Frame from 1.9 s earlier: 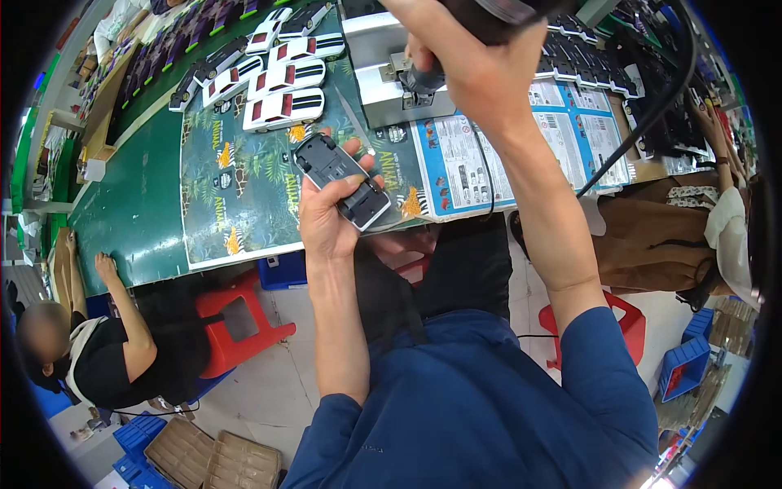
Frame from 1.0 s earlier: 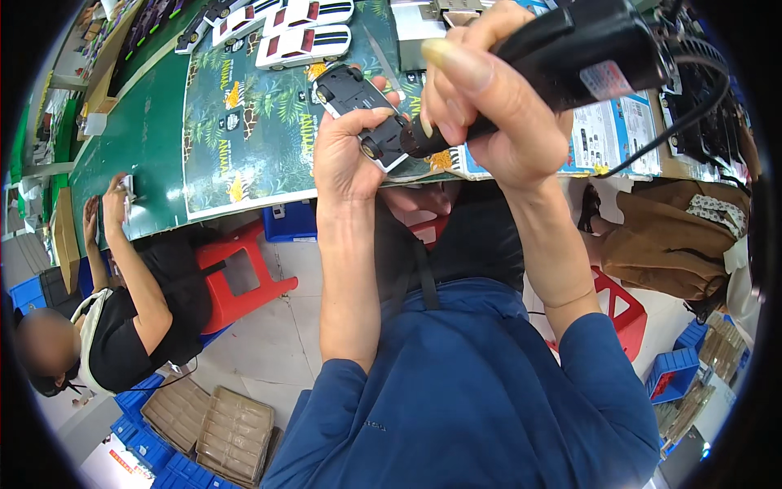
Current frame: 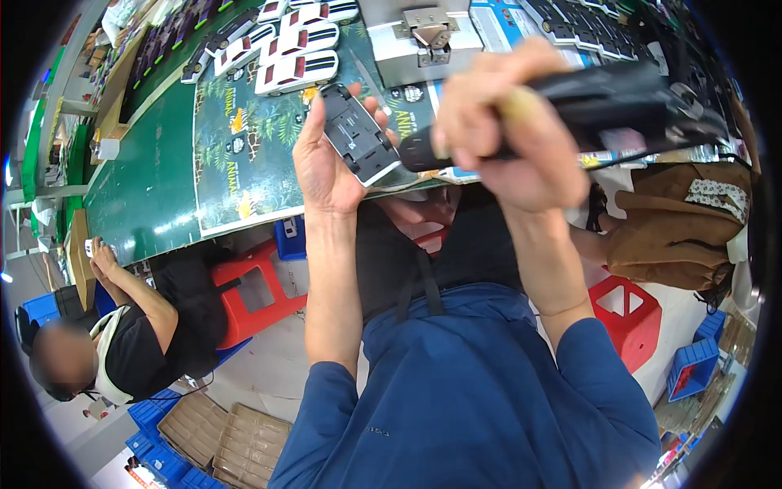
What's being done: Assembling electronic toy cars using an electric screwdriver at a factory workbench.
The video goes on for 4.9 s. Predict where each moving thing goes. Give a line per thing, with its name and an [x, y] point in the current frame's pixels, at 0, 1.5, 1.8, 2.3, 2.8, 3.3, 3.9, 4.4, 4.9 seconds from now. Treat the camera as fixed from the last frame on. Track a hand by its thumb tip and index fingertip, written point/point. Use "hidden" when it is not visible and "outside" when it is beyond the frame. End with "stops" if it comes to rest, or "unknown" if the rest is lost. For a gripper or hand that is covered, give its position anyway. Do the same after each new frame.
black electric screwdriver: [568, 112] [691, 176] [684, 173] outside outside [519, 35] [513, 49] [564, 7] outside
white toy car with black underside: hidden [555, 21] [580, 61] [395, 151] [400, 155] [410, 160] [407, 170] [392, 152] [379, 151]
left hand: [309, 100]/[356, 86] [548, 31]/[513, 20] [565, 88]/[546, 61] [391, 128]/[396, 122] [406, 131]/[408, 121] [429, 139]/[420, 125] [426, 146]/[415, 129] [397, 136]/[387, 115] [392, 152]/[361, 104]
right hand: [509, 109]/[477, 91] [669, 166]/[662, 156] [680, 161]/[672, 151] outside outside [415, 28]/[438, 42] [380, 80]/[426, 66] outside outside

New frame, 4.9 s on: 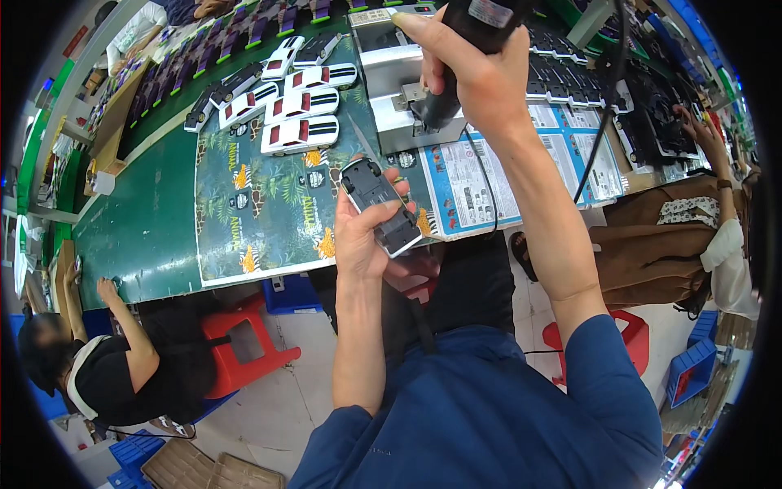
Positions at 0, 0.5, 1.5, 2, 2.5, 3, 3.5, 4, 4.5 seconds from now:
black electric screwdriver: [470, 37] [524, 162] [520, 204] [585, 174] [593, 161] [623, 198] [614, 194] [543, 63] [480, 35]
white toy car with black underside: [380, 205] [383, 202] [380, 202] [284, 193] [73, 256] stops
white toy car with black underside: hidden hidden hidden hidden hidden hidden [551, 99] [395, 205] [398, 206]
left hand: [394, 207]/[364, 161] [392, 202]/[363, 159] [389, 202]/[370, 165] [335, 226]/[310, 165] [338, 226]/[329, 203] [535, 73]/[505, 58] [560, 122]/[536, 96] [404, 188]/[400, 179] [401, 188]/[400, 178]
right hand: [406, 31]/[426, 58] [453, 178]/[462, 172] [469, 239]/[473, 208] [596, 160]/[579, 151] [561, 150]/[569, 144] [590, 201]/[603, 178] [637, 178]/[626, 168] [491, 31]/[505, 27] [409, 33]/[426, 36]

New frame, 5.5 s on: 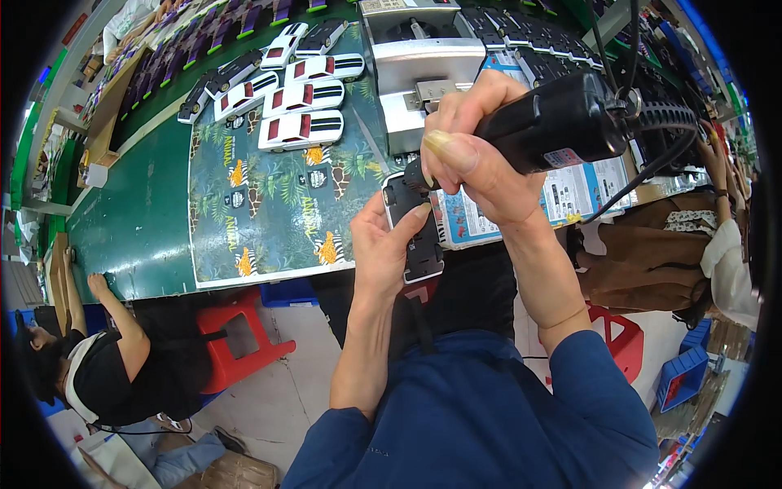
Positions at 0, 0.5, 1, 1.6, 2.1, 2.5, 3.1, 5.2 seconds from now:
black electric screwdriver: [532, 130] [548, 138] [534, 54] [572, 186] [555, 182] [557, 193] [593, 184] [593, 170]
white toy car with black underside: [413, 227] [410, 226] [394, 212] [388, 204] [389, 206] [388, 207] [302, 188] hidden
left hand: [429, 209]/[424, 190] [423, 208]/[420, 190] [411, 219]/[386, 172] [405, 204]/[382, 167] [402, 204]/[385, 167] [397, 204]/[385, 170] [350, 223]/[318, 165] [305, 252]/[359, 226]
right hand: [427, 144]/[460, 137] [443, 138]/[474, 135] [460, 29]/[475, 48] [504, 191]/[505, 185] [458, 206]/[482, 197] [475, 206]/[494, 199] [600, 170]/[590, 159] [567, 159]/[560, 146]

